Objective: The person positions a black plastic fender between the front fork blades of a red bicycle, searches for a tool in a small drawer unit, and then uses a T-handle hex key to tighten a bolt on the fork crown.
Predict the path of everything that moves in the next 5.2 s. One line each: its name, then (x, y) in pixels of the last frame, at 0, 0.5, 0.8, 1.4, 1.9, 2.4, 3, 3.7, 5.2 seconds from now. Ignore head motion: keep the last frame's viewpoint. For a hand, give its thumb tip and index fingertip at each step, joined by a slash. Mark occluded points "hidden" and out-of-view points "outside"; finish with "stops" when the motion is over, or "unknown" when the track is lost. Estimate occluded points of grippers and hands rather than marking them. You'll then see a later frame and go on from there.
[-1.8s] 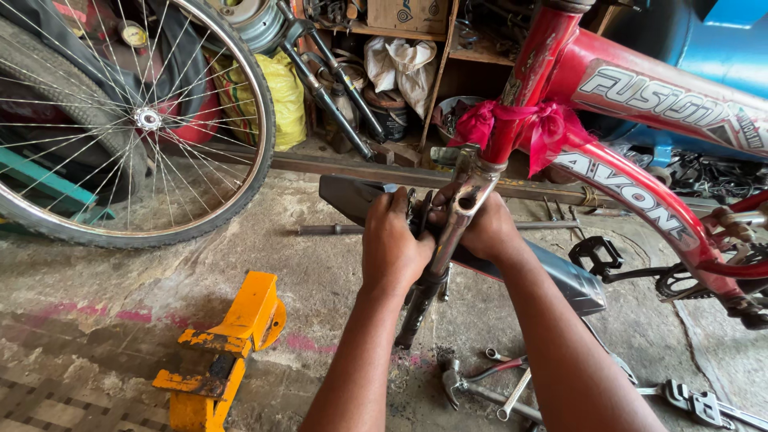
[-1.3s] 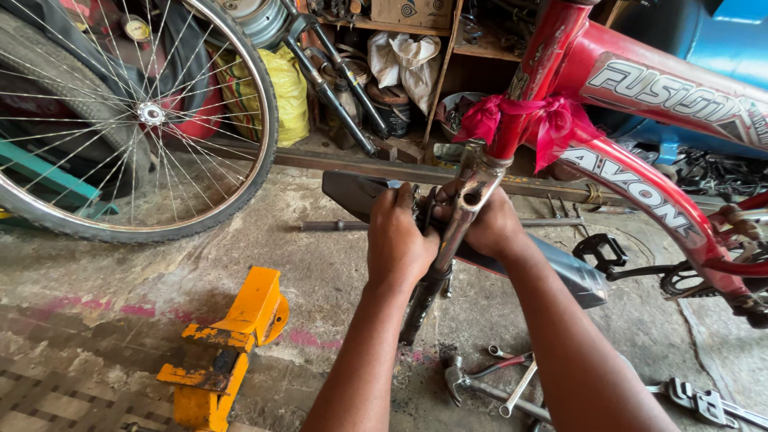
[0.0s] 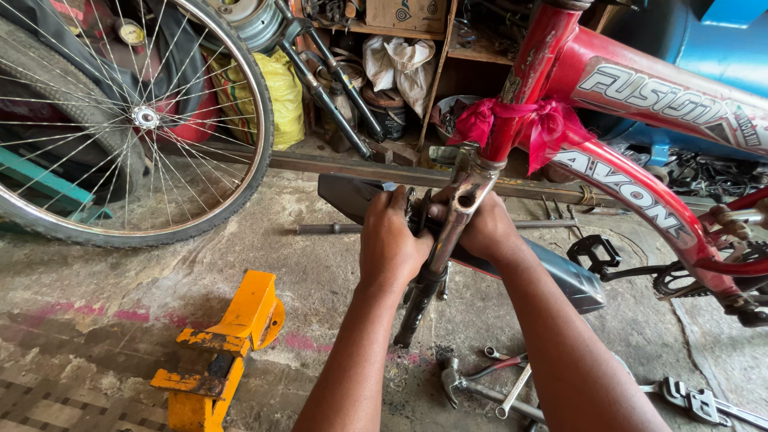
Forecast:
black plastic fender: (463, 250) (464, 251) (464, 250) (463, 251) (467, 252) (466, 253) (476, 239) (467, 245) (446, 238)
left hand: (424, 232)/(398, 187) (421, 231)/(396, 191) (424, 229)/(401, 194) (422, 230)/(398, 190) (422, 232)/(400, 192) (423, 233)/(402, 196) (348, 193)/(343, 207) (363, 204)/(369, 202) (658, 214)/(655, 211)
right hand: (433, 212)/(440, 202) (433, 214)/(440, 200) (434, 216)/(441, 200) (433, 215)/(439, 200) (433, 212)/(439, 202) (433, 215)/(440, 200) (476, 275)/(477, 190) (436, 217)/(442, 196) (673, 338)/(683, 314)

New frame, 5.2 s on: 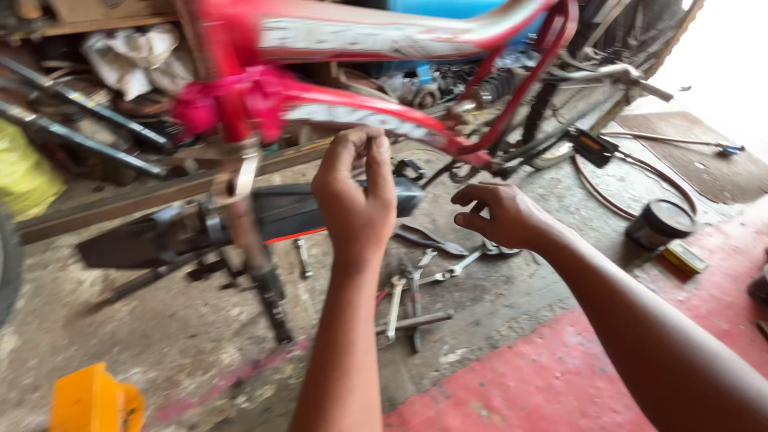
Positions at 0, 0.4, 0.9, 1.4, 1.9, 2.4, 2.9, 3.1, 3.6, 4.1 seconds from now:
left hand: (377, 135)/(377, 133) (560, 176)/(557, 170) (570, 129)/(559, 125) outside outside unknown
right hand: (456, 215)/(457, 195) (538, 189)/(534, 177) (550, 208)/(539, 197) outside outside outside unknown

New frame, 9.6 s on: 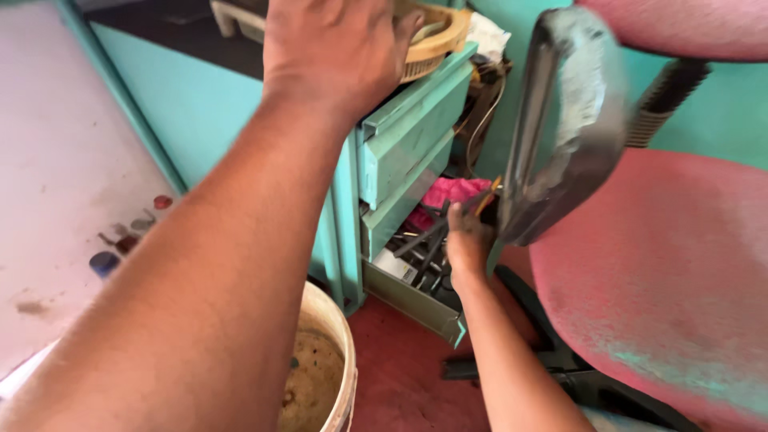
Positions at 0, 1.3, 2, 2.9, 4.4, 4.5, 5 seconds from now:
left hand: (414, 15)/(389, 11) (464, 5)/outside unknown

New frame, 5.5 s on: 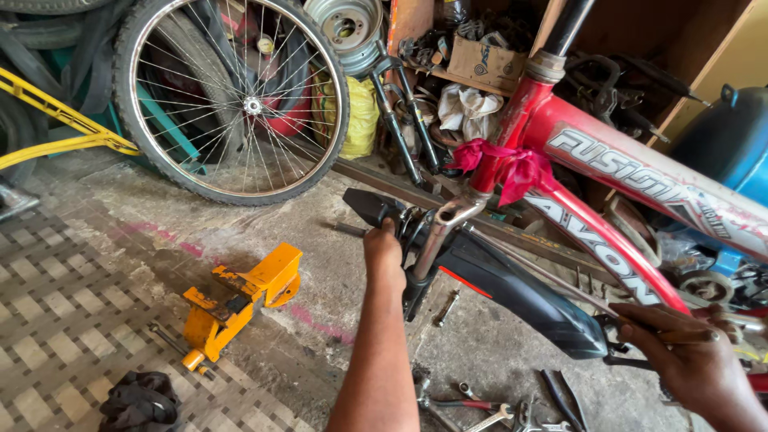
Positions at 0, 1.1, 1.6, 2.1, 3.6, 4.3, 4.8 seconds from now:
black plastic fender: (474, 264) (509, 279) (512, 276) (510, 277) (477, 280) (475, 282) (483, 290)
T-handle wrench with yellow handle: (582, 295) (604, 299) (611, 288) (598, 289) (551, 298) (545, 326) (557, 329)
left hand: (388, 218)/(399, 225) (375, 216)/(386, 219) (374, 215)/(385, 219) (375, 216)/(385, 219) (380, 214)/(388, 215) (385, 213)/(391, 214) (389, 204)/(395, 209)
right hand: (620, 330)/(623, 309) (654, 327)/(653, 312) (650, 315)/(652, 303) (645, 322)/(643, 302) (635, 339)/(646, 325) (595, 374)/(599, 351) (622, 396)/(629, 362)

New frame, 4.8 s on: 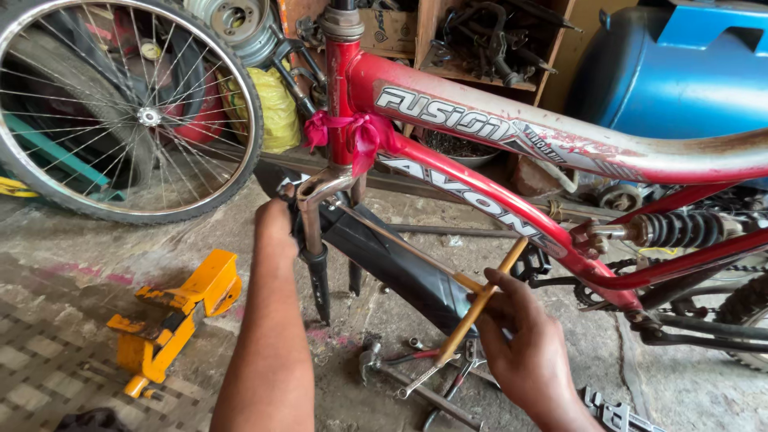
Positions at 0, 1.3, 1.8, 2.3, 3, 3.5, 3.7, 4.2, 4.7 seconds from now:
T-handle wrench with yellow handle: (434, 264) (429, 263) (426, 270) (430, 271) (430, 268) (430, 268) (429, 268) (436, 265) (450, 254)
left hand: (286, 184)/(295, 189) (281, 189)/(294, 188) (281, 189)/(293, 189) (281, 189)/(293, 190) (281, 190)/(295, 194) (281, 188)/(294, 193) (283, 188)/(294, 193) (284, 186)/(298, 195) (271, 196)/(297, 209)
right hand: (493, 309)/(498, 277) (480, 315)/(508, 269) (474, 305)/(509, 287) (473, 301)/(482, 309) (479, 322)/(491, 279) (476, 287)/(483, 271) (480, 286)/(508, 287) (481, 310)/(481, 294) (505, 301)/(501, 252)

